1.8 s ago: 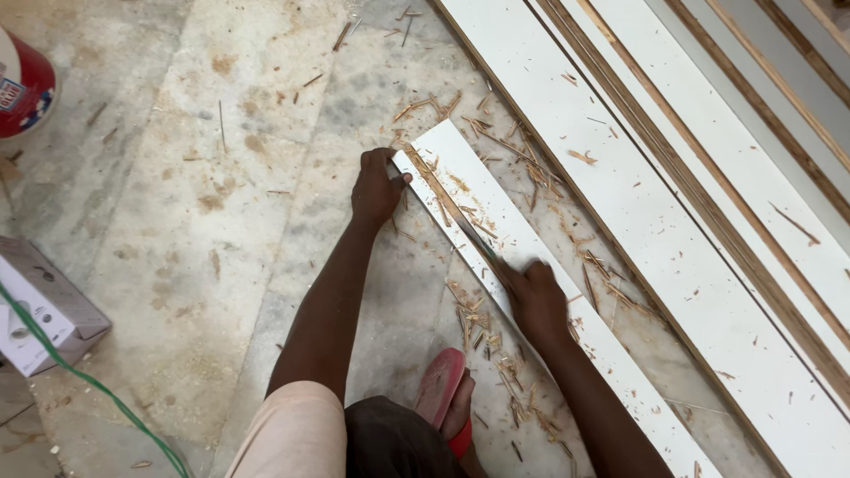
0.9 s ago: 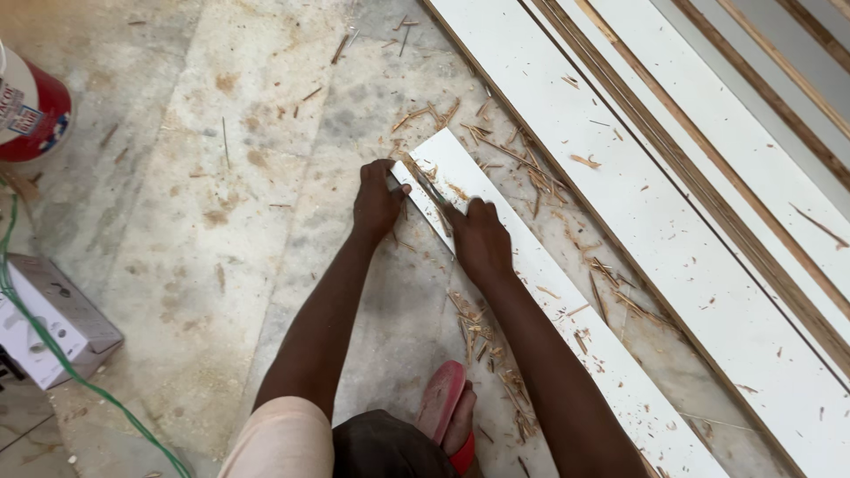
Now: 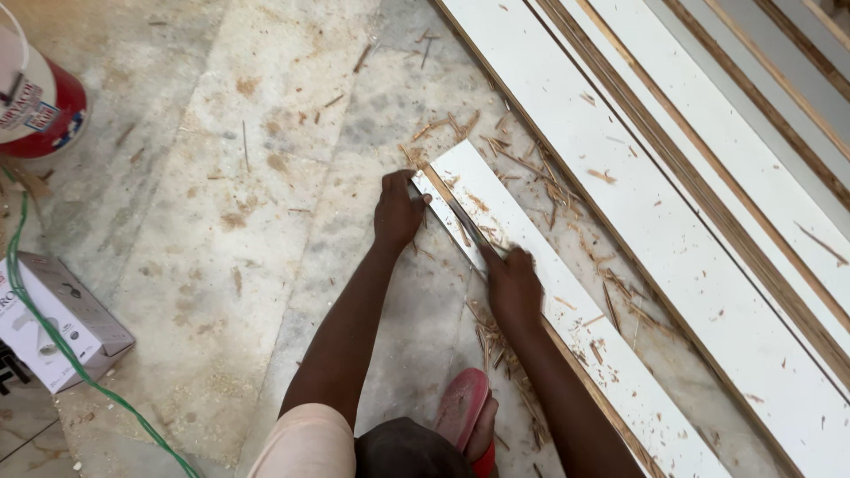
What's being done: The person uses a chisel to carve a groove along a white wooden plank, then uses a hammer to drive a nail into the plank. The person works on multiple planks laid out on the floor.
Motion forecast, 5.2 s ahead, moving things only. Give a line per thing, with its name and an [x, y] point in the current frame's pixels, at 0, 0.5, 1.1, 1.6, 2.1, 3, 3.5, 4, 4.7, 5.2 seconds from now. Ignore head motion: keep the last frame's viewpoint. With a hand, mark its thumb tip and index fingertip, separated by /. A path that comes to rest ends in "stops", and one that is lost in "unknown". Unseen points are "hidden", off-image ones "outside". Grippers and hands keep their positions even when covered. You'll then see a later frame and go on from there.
green-handled narrow chisel: [479, 240] [463, 220] [450, 200] [633, 445] [657, 447] [621, 406] [612, 423] [591, 418] [582, 439] [584, 395]
long white grooved plank: [574, 319] [577, 335] [579, 338] [675, 399] stops
left hand: [428, 200]/[412, 176] [433, 206]/[417, 184] [427, 199]/[411, 174] [447, 236]/[426, 196] [487, 338]/[496, 315] [450, 344]/[446, 327] unknown
right hand: [492, 270]/[486, 247] [481, 247]/[472, 227] [471, 232]/[460, 209] [645, 455]/[642, 441] [645, 445]/[635, 446] [599, 408]/[599, 406] [586, 434]/[592, 421] [566, 438]/[584, 414] [567, 461]/[578, 428] [576, 417]/[591, 391]

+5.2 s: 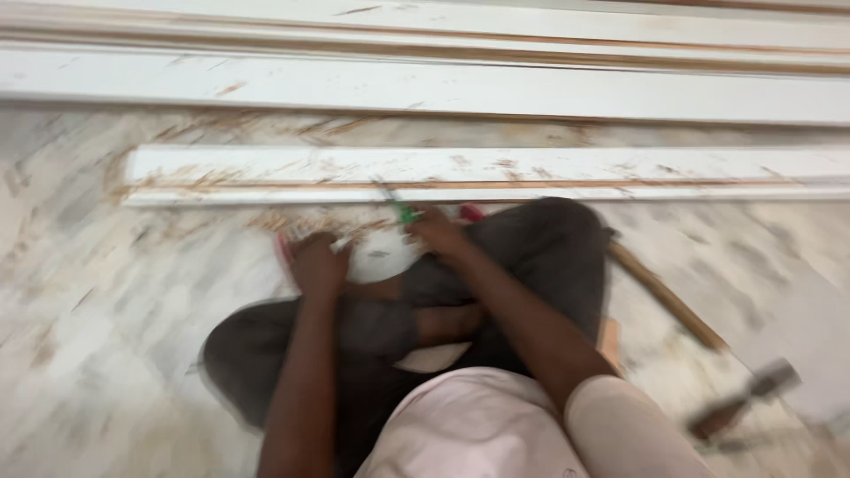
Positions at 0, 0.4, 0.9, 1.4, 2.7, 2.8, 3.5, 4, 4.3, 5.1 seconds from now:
green-handled narrow chisel: [404, 212] [404, 225] [404, 222] [389, 229] [382, 233] [386, 232] [403, 231] [403, 231] [407, 231] [380, 186]
left hand: [352, 247]/[337, 240] [362, 247]/[344, 238] [359, 248]/[342, 238] [322, 249]/[305, 243] [282, 252]/[282, 248] [283, 250]/[282, 244] [302, 246]/[304, 245] [310, 252]/[302, 245] [319, 252]/[318, 241] [337, 225]/[326, 206]
right hand: [411, 227]/[408, 207] [413, 238]/[405, 216] [406, 233]/[407, 214] [391, 241]/[393, 221] [385, 248]/[385, 226] [388, 247]/[388, 226] [405, 242]/[404, 222] [407, 242]/[406, 223] [411, 244]/[410, 225] [391, 191]/[378, 182]

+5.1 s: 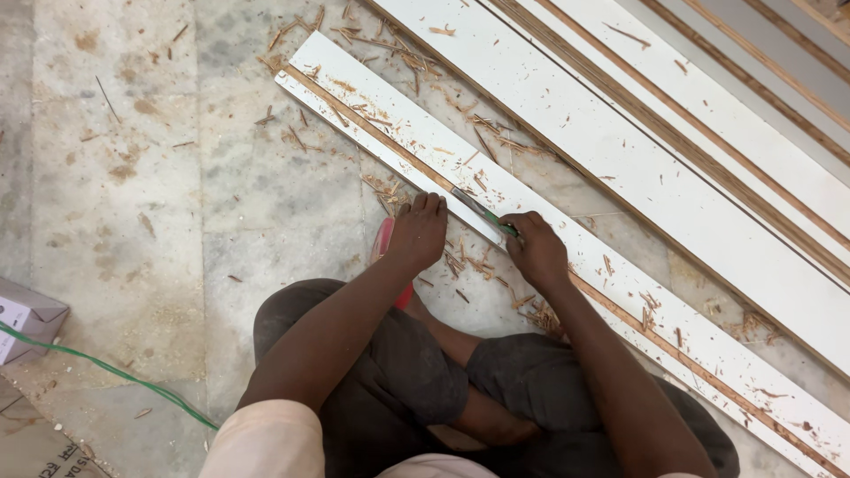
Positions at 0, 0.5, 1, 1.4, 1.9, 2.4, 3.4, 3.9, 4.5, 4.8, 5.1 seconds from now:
green-handled narrow chisel: [503, 226] [473, 204] [452, 181] [452, 178] [404, 137] [403, 135] [375, 116] [370, 109] [436, 150] [541, 239] [516, 243]
left hand: [435, 227]/[438, 200] [436, 231]/[442, 210] [436, 233]/[440, 213] [430, 234]/[440, 213] [428, 243]/[446, 212] [427, 253]/[445, 211] [426, 253]/[444, 216] [432, 249]/[447, 225] [430, 237]/[444, 215] [445, 220]/[457, 189] [450, 233]/[440, 201]
right hand: [510, 240]/[504, 221] [493, 228]/[478, 207] [471, 200]/[458, 183] [470, 198]/[458, 181] [426, 159]/[411, 140] [428, 155]/[412, 137] [398, 136]/[381, 121] [392, 129]/[376, 114] [461, 169]/[445, 154] [550, 253]/[544, 234] [521, 259]/[521, 241]

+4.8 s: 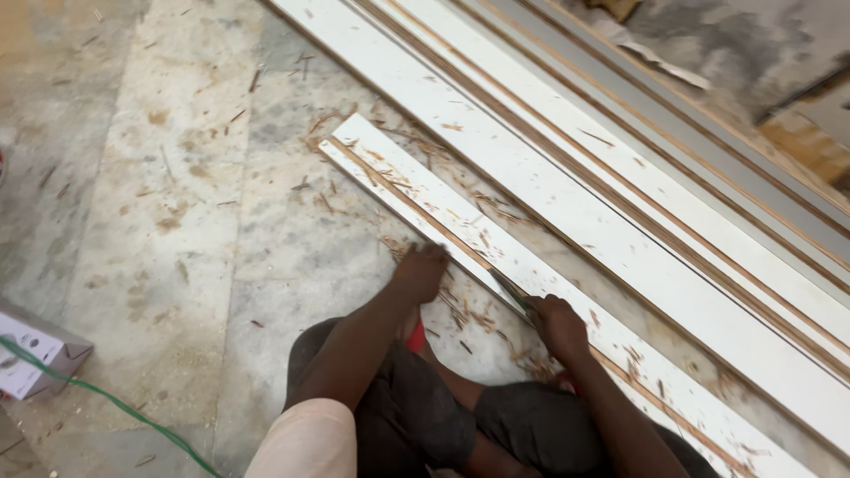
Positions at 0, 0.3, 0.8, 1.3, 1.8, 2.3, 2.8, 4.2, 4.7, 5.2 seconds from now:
green-handled narrow chisel: [521, 300] [499, 306] [486, 311] [491, 336] stops
long white grooved plank: [564, 312] [564, 312] [564, 312] [564, 312] [564, 312] [564, 312] [564, 312] [736, 432] [740, 465] [769, 475]
left hand: [434, 281]/[446, 255] [442, 289]/[435, 260] [437, 349]/[436, 322] [488, 434]/[492, 399] [591, 368]/[610, 340] [484, 305]/[490, 301] [493, 339]/[504, 337] [498, 305]/[553, 264] [508, 312]/[536, 285] [519, 291]/[524, 290]
right hand: [529, 314]/[523, 297] [503, 319]/[502, 303] [496, 317]/[502, 299] outside outside outside outside [614, 392]/[642, 326] [638, 390]/[645, 374] [647, 406]/[654, 394]

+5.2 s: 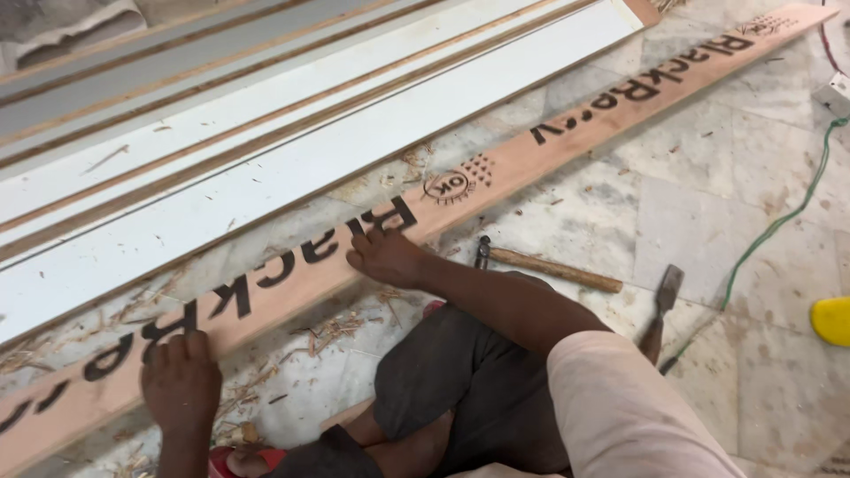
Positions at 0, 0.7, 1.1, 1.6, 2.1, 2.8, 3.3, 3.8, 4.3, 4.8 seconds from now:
long white grooved plank: [432, 206] [431, 210] [410, 190] [379, 192] [368, 270] [352, 199] [363, 218] [365, 303] [335, 257] [361, 287]
left hand: [199, 354]/[197, 350] [213, 356]/[217, 333] [180, 315]/[186, 301] [174, 299]/[185, 289] [194, 377]/[198, 362] [137, 315]/[146, 305] [165, 344]/[170, 326] [175, 421]/[177, 397] [139, 336]/[147, 333] [169, 388]/[174, 378]
right hand: [370, 262]/[361, 252] [374, 261]/[365, 248] [360, 226]/[349, 218] [390, 198]/[391, 188] [411, 252]/[404, 240] [390, 204]/[372, 192] [409, 214]/[387, 203] [423, 278]/[407, 271] [399, 242]/[385, 236] [411, 273]/[401, 264]

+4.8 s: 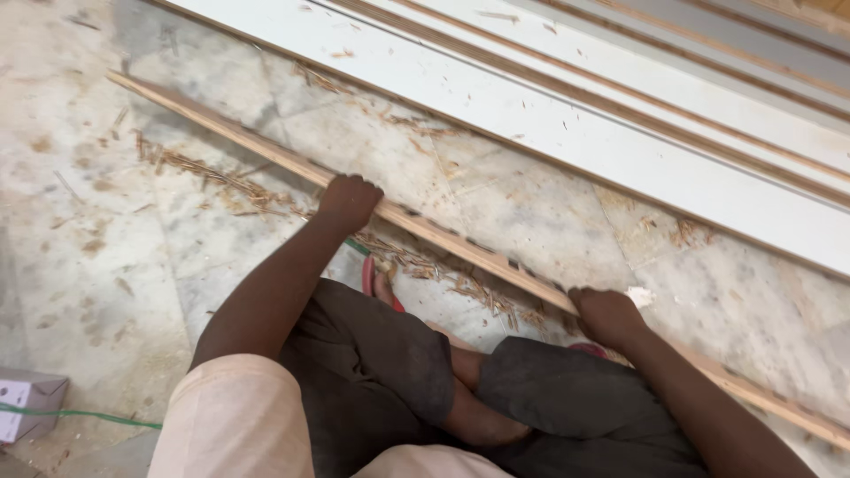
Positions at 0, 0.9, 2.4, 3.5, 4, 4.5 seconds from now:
green-handled narrow chisel: [360, 247] [360, 247] hidden [342, 256] [358, 209] [456, 238]
long white grooved plank: [531, 283] [573, 262] [629, 272] [497, 230] stops
left hand: [367, 203]/[374, 201] [369, 210]/[380, 180] [435, 248]/[478, 198] [345, 253]/[344, 255] [352, 198]/[354, 180] [485, 149]/[467, 123]
right hand: [577, 318]/[577, 303] [625, 251]/[633, 256] [625, 322]/[637, 284] [678, 440]/[687, 431] outside outside

